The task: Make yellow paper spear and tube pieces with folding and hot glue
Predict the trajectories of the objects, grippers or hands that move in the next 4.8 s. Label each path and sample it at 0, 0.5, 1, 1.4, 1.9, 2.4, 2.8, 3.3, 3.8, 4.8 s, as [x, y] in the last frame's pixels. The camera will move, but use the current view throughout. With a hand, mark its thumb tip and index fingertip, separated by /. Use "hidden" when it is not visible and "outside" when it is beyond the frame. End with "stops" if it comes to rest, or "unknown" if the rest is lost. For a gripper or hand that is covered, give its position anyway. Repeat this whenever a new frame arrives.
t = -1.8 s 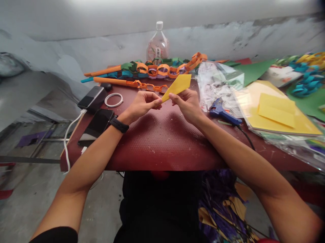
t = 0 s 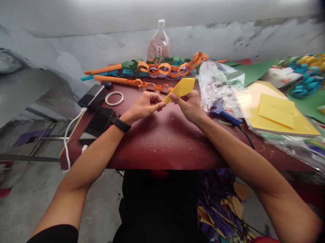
folded yellow paper spearhead: [181, 88] [181, 88] [175, 87] [171, 94] [167, 91] [164, 99] [161, 105] [160, 104] [166, 98] [169, 97]
left hand: [173, 106]/[162, 108] [174, 105]/[162, 108] [172, 101]/[163, 104] [168, 100]/[162, 102] [160, 96]/[160, 99] [157, 101]/[161, 100] [161, 113]/[167, 101] [166, 113]/[165, 102] [170, 105]/[168, 95] [172, 105]/[172, 93]
right hand: [168, 95]/[172, 100] [166, 99]/[171, 102] [172, 92]/[174, 96] [166, 99]/[173, 103] [170, 98]/[173, 93] [169, 101]/[170, 103] [171, 107]/[170, 112] [167, 113]/[166, 108] [167, 97]/[170, 99] [169, 96]/[171, 98]

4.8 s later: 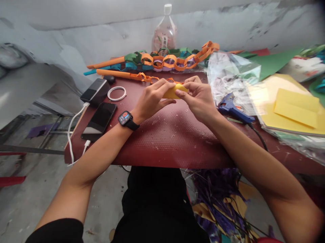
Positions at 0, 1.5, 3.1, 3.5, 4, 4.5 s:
folded yellow paper spearhead: [174, 92] [172, 96] [161, 91] stops
small yellow paper sheet: [297, 107] [297, 107] [295, 104] [281, 84] [169, 102] [170, 121]
left hand: [176, 101]/[177, 88] [172, 100]/[176, 91] [146, 87]/[148, 80] [162, 88]/[163, 81] [166, 82]/[164, 89] [173, 106]/[170, 105]
right hand: [173, 91]/[175, 93] [178, 99]/[172, 102] [278, 116]/[294, 115] [292, 89]/[294, 86] [177, 88]/[178, 98] [173, 103]/[178, 105]

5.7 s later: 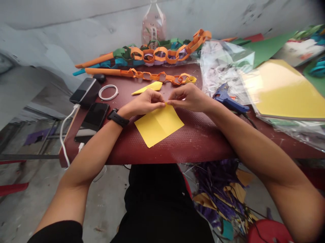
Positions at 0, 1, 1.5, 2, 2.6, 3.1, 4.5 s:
left hand: [166, 107]/[163, 109] [173, 103]/[161, 105] [175, 104]/[164, 106] [176, 102]/[163, 106] [176, 102]/[163, 107] [174, 101]/[164, 104] [173, 101]/[162, 104]

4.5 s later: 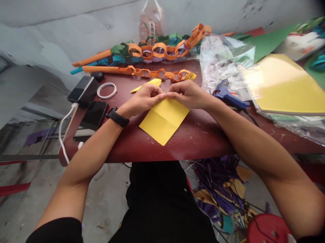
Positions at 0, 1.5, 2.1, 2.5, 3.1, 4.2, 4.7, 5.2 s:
small yellow paper sheet: [165, 118] [164, 117] [163, 117] [163, 117] [162, 115] [160, 115] stops
left hand: [172, 98]/[162, 101] [173, 97]/[161, 103] [173, 99]/[161, 102] [170, 99]/[159, 106] [171, 99]/[160, 104] [167, 102]/[160, 104] [170, 99]/[158, 106] [171, 99]/[160, 106]

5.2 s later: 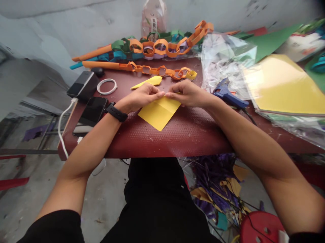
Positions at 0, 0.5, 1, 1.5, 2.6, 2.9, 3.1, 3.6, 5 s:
small yellow paper sheet: [160, 111] [160, 111] [159, 111] [159, 110] [157, 110] [156, 109] [156, 109] [157, 105] [158, 101]

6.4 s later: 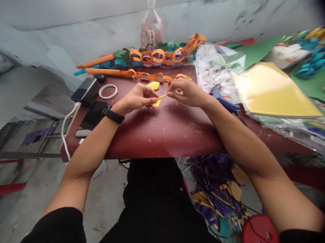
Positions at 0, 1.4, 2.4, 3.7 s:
small yellow paper sheet: [159, 99] [159, 83] stops
blue hot glue gun: [222, 99] [222, 99] [219, 97] [266, 81]
left hand: [161, 102]/[159, 100] [154, 95]/[151, 95] stops
right hand: [166, 95]/[169, 96] [224, 89]/[228, 87] [217, 105]/[223, 100] [252, 85]/[252, 85]

